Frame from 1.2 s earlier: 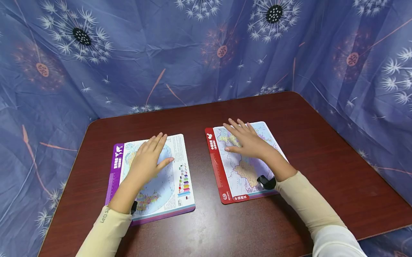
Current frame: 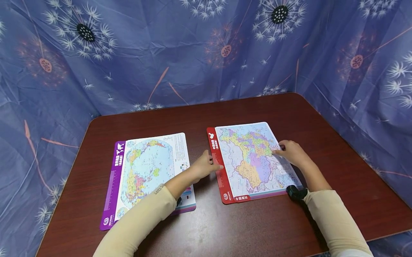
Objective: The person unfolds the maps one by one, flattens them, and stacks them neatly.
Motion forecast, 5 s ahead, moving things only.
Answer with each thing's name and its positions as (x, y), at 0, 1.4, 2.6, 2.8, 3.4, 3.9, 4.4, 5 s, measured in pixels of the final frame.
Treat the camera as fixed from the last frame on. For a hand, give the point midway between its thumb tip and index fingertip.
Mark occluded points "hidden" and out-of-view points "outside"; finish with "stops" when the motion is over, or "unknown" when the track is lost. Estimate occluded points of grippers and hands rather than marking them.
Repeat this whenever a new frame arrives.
red-edged folding China map: (251, 162) (222, 149) (207, 156) (204, 155) (221, 147) (219, 149) (218, 159) (211, 139)
left hand: (218, 157) (185, 150) (158, 154) (149, 155) (118, 156) (102, 161) (99, 166) (103, 139)
right hand: (280, 150) (262, 136) (252, 136) (261, 133) (302, 127) (322, 129) (323, 133) (310, 115)

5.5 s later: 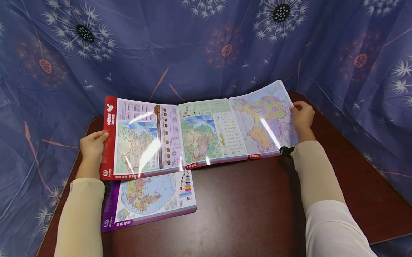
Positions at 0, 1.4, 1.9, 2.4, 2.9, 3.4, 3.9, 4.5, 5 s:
red-edged folding China map: (206, 133) (206, 134) (208, 134) (207, 131) (200, 124) (201, 128) (201, 130) (201, 121) (201, 121)
purple-edged folding world map: (151, 196) (151, 196) (151, 196) (151, 196) (151, 196) (151, 196) (151, 196) (151, 196) (134, 191)
left hand: (108, 131) (137, 144) (155, 167) (155, 162) (156, 153) (156, 153) (153, 153) (110, 163) (112, 173)
right hand: (298, 104) (266, 117) (249, 147) (247, 146) (246, 139) stops

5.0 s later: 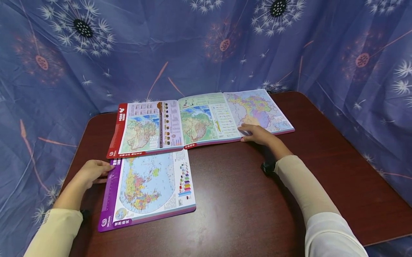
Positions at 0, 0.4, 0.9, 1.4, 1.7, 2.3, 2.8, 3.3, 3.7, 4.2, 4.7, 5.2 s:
purple-edged folding world map: (149, 183) (152, 185) (153, 195) (156, 203) (153, 203) (158, 188) (177, 169) (187, 157) (190, 156) (193, 158) (199, 157) (214, 149)
left hand: (116, 168) (118, 171) (120, 183) (119, 193) (113, 190) (118, 173) (138, 156) (147, 149) (150, 148) (146, 147) (129, 150) (108, 156)

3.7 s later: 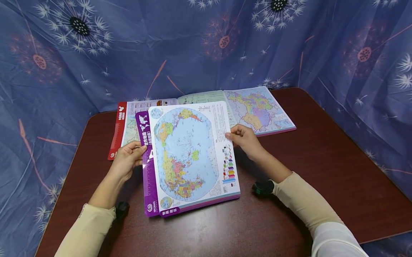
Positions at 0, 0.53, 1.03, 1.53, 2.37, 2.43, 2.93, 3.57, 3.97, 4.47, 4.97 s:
purple-edged folding world map: (189, 156) (191, 157) (199, 156) (214, 149) (215, 155) (216, 155) (214, 155) (211, 139) stops
left hand: (148, 148) (145, 147) (128, 150) (106, 156) (96, 161) (96, 161) (98, 157) (106, 128) (109, 125) (112, 129) (112, 134)
right hand: (231, 135) (234, 127) (255, 119) (287, 116) (316, 121) (316, 122) (315, 121) (305, 105) (298, 101) (295, 112) unknown

